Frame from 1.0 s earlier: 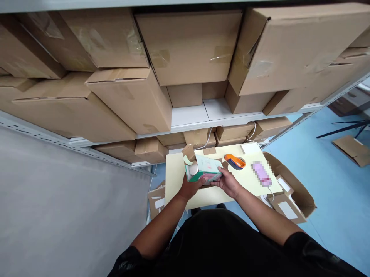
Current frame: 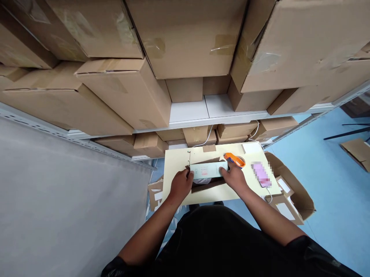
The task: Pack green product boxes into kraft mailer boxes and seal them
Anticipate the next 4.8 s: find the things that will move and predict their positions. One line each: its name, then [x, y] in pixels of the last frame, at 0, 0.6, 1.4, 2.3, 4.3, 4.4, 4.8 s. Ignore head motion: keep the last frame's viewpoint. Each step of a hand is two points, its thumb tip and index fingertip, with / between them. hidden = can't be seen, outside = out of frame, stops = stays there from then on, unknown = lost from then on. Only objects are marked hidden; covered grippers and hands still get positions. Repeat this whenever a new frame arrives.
green product box: [208, 170] [204, 172] [206, 175] [208, 178] outside outside outside
kraft mailer box: [208, 177] [205, 174] [205, 174] [207, 176] outside outside outside
left hand: [191, 172]/[192, 177] [192, 179]/[190, 183] [190, 185]/[181, 176] unknown
right hand: [221, 168]/[224, 168] [217, 173]/[220, 167] [224, 173]/[223, 172] [224, 176]/[224, 172] outside outside outside

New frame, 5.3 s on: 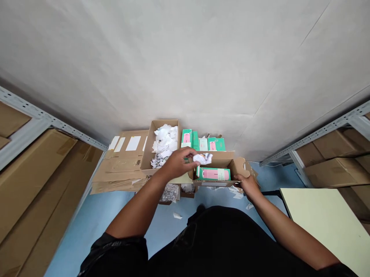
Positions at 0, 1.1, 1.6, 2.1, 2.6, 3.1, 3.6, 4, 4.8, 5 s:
green product box: [214, 175] [293, 201] [354, 244] [367, 250] outside outside outside outside hidden hidden
kraft mailer box: [219, 170] [300, 198] [366, 246] outside outside outside outside outside outside outside
crumpled white paper wad: [203, 158] [330, 222] outside outside outside outside hidden hidden hidden hidden
right hand: [235, 176]/[235, 174] [330, 227]/[318, 220] outside outside outside outside outside outside outside outside

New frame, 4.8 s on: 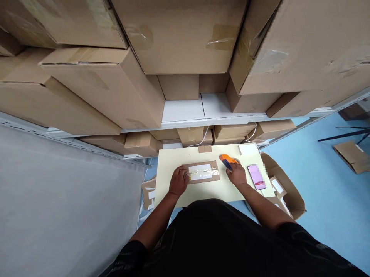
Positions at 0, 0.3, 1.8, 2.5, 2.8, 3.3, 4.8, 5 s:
orange and blue tape dispenser: [230, 162] [230, 161] [200, 169] [198, 174] [200, 174] [207, 173] [213, 169] [228, 168]
left hand: [187, 174]/[188, 171] [187, 172]/[188, 171] [186, 168]/[188, 170] [183, 172]/[186, 175] [176, 174]/[180, 175] [166, 176]/[168, 178] [199, 185]/[192, 163] [199, 184]/[192, 163]
right hand: [226, 169]/[226, 164] [228, 166]/[229, 162] [204, 169]/[202, 166] [197, 174]/[200, 168] [200, 174]/[203, 170] [207, 171]/[210, 168] [213, 169]/[216, 166] [227, 167]/[231, 166]

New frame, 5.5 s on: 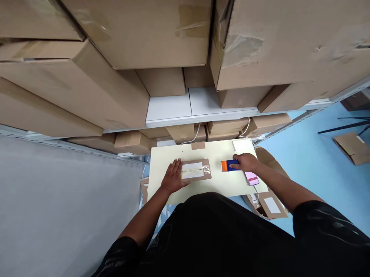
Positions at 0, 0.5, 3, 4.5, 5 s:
orange and blue tape dispenser: [231, 165] [219, 168] [224, 164] stops
left hand: [190, 182]/[183, 161] [190, 182]/[183, 161] [169, 178]/[172, 176] [209, 171]/[208, 169] [233, 150]/[233, 151]
right hand: [231, 165]/[235, 162] [218, 169]/[222, 165] [216, 175]/[216, 173] [238, 146]/[237, 147] [248, 145]/[250, 146]

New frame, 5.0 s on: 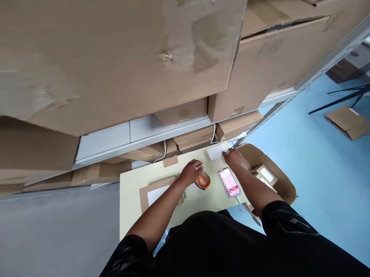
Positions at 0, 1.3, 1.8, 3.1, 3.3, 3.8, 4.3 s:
orange and blue tape dispenser: [202, 181] [199, 180] [198, 179] [198, 180] [198, 185] [200, 228] [191, 224]
left hand: [201, 167]/[203, 166] [185, 170]/[187, 167] [169, 183]/[172, 181] [187, 177]/[186, 173] [185, 178]/[186, 171] [186, 185]/[191, 180] [187, 186]/[189, 183]
right hand: [224, 152]/[227, 152] [205, 178]/[205, 176] [199, 187]/[199, 182] [200, 189]/[200, 174] [198, 192]/[200, 181] [199, 232]/[202, 223] [194, 225]/[194, 219]

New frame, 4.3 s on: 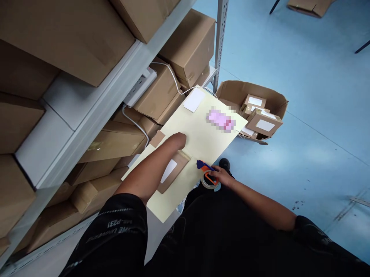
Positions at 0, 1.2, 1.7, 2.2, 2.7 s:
orange and blue tape dispenser: [208, 175] [206, 179] [205, 179] [200, 172] [189, 157]
left hand: [185, 149]/[184, 145] [167, 191]/[159, 179] [169, 189]/[160, 179] [174, 185]/[162, 177] [169, 187]/[166, 174]
right hand: [209, 172]/[207, 169] [206, 176]/[205, 174] [204, 178]/[204, 173] [200, 172]/[200, 169] [189, 155]/[190, 155]

